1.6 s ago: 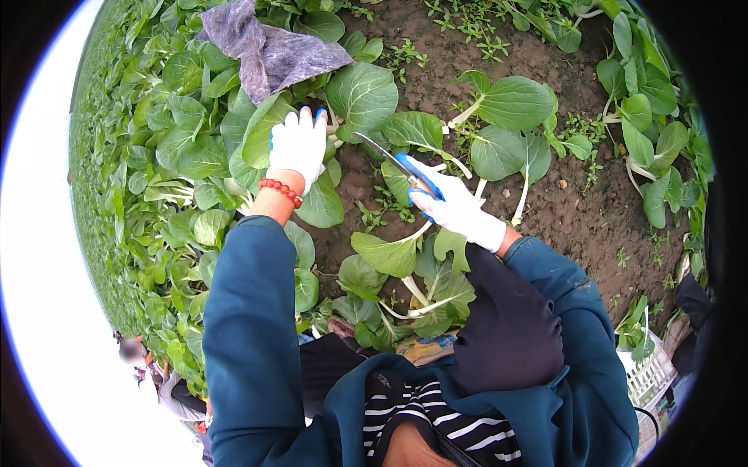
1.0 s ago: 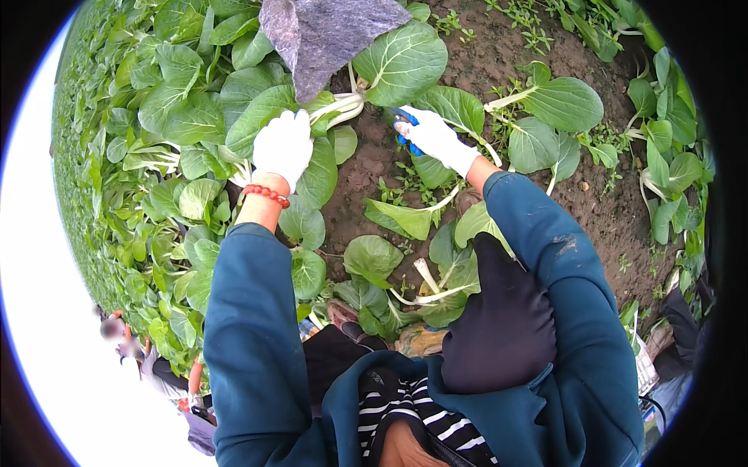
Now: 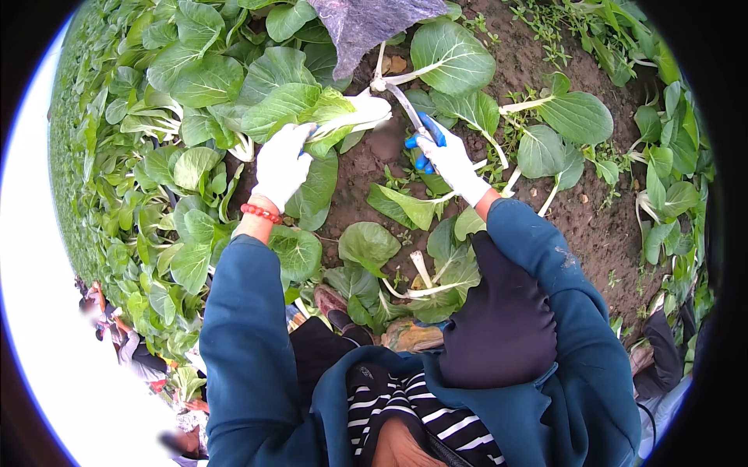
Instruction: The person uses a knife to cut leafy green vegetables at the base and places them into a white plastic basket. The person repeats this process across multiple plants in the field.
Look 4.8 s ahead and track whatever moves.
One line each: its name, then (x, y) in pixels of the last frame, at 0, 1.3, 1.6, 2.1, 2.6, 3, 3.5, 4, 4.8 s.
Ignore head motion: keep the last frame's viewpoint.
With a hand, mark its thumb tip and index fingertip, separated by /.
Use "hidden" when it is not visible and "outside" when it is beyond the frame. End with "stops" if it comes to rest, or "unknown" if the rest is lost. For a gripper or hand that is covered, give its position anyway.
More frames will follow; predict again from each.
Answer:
curved knife with wooden handle: (413, 114) (148, 384) (323, 178) (365, 197) (320, 243) (316, 245) (328, 256) (247, 254) (301, 315)
large bok choy with thick white stalks: (316, 117) (185, 339) (218, 323) (254, 256) (258, 277) (262, 277) (255, 280) (203, 337) (264, 379)
slender bok choy with long leaves: hidden hidden (234, 277) (234, 277) (234, 277) (232, 285) (219, 305) (227, 413) (223, 410)
left hand: (306, 154)/(314, 127) (167, 344)/(148, 321) (233, 325)/(227, 307) (276, 253)/(281, 238) (269, 280)/(268, 266) (270, 283)/(266, 268) (264, 285)/(262, 265) (220, 345)/(209, 319) (283, 385)/(243, 362)
right hand: (418, 138)/(418, 117) (96, 406)/(45, 351) (309, 214)/(313, 168) (375, 228)/(377, 205) (324, 255)/(323, 235) (320, 256)/(320, 237) (341, 270)/(335, 252) (257, 281)/(244, 255) (290, 339)/(262, 294)

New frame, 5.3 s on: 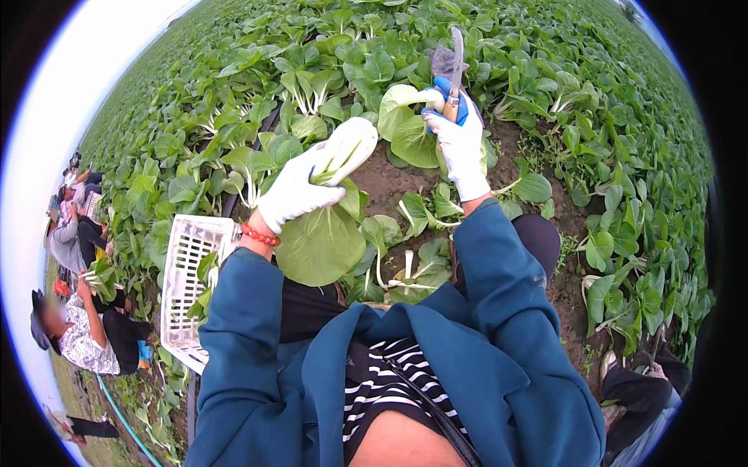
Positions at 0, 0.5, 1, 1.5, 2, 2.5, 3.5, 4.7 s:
curved knife with wooden handle: (455, 84) (448, 85) (394, 28) (457, 63) (469, 100) (424, 133) (354, 205) (314, 237)
large bok choy with thick white stalks: (330, 187) (373, 169) (353, 129) (132, 261) (220, 274) (250, 283) hidden hidden
slender bok choy with long leaves: (415, 117) (407, 138) (414, 78) (121, 261) (190, 266) (229, 271) hidden hidden
small thin bok choy: hidden hidden hidden hidden hidden (307, 220) (308, 205) (290, 255)
left hand: (344, 193)/(342, 149) (398, 164)/(395, 120) (345, 136)/(315, 74) (145, 251)/(128, 233) (228, 266)/(222, 249) (271, 267)/(266, 257) (316, 224)/(315, 218) (288, 258)/(290, 254)
right hand: (428, 115)/(440, 84) (426, 115)/(421, 74) (368, 27)/(354, 8) (442, 65)/(437, 59) (455, 103)/(452, 100) (415, 134)/(417, 130) (353, 214)/(354, 210) (327, 236)/(318, 239)

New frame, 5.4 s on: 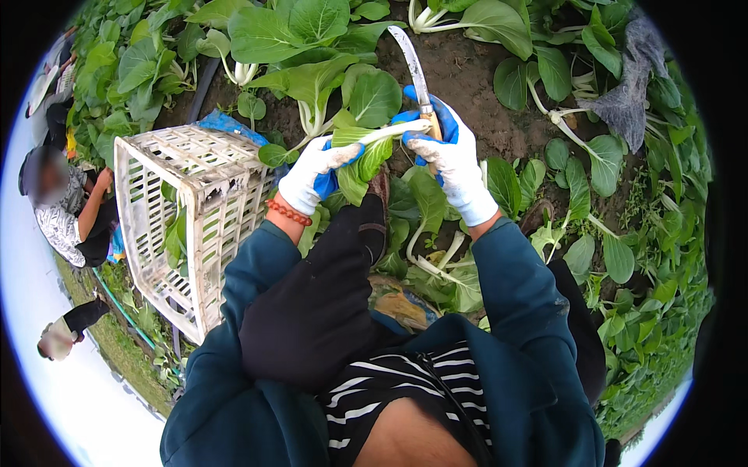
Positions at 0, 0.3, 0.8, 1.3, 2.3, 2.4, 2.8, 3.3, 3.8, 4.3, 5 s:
curved knife with wooden handle: (423, 99) (415, 95) (451, 116) (442, 125) (354, 163) (340, 165) (327, 152) (335, 163) (408, 61) (245, 46) (611, 148)
small thin bok choy: (372, 146) (368, 154) (282, 207) (298, 228) stops
bok choy with broad pale leaves: (311, 93) (311, 93) (311, 93) (311, 93) (260, 141) (256, 150) (253, 159) (254, 157) (305, 136) (149, 218) (106, 300)
left hand: (352, 150)/(363, 141) (377, 157)/(360, 90) (336, 200)/(327, 184) (352, 131)/(353, 127) (292, 155)/(288, 143) (290, 162)/(287, 150) (282, 153)/(273, 151) (280, 154)/(277, 149) (312, 125)/(313, 84) (96, 218)/(102, 116) (85, 280)/(75, 259)
right hand: (407, 141)/(414, 98) (403, 139)/(411, 101) (449, 127)/(448, 111) (435, 140)/(437, 123) (362, 188)/(360, 160) (349, 187)/(346, 160) (331, 165)/(325, 144) (332, 167)/(326, 166) (389, 102)/(384, 67) (241, 175)/(226, 65) (587, 175)/(584, 127)

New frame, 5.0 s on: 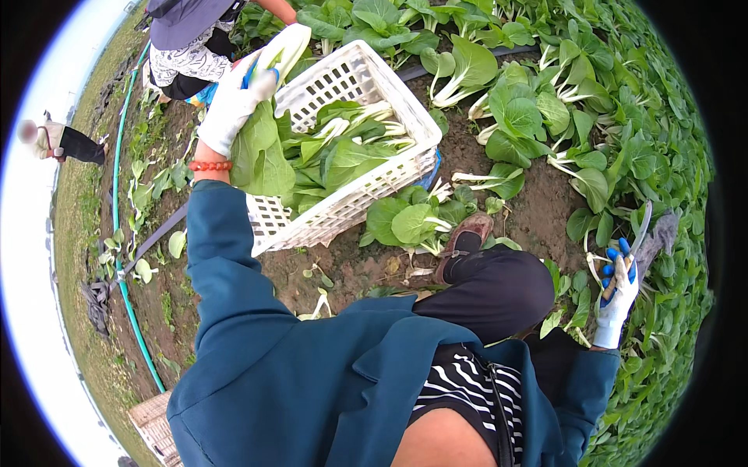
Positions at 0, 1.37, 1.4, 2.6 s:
curved knife with wooden handle: (631, 251) (652, 314) (654, 326) (612, 404)
bok choy with broad pale leaves: (263, 111) (364, 132) (362, 129) hidden
left hand: (277, 74)/(274, 53) (381, 119)/(374, 113) (385, 108)/(379, 101) (439, 350)/(435, 345)
right hand: (620, 257)/(623, 242) (643, 317)/(646, 300) (643, 328)/(647, 310) (610, 406)/(607, 390)

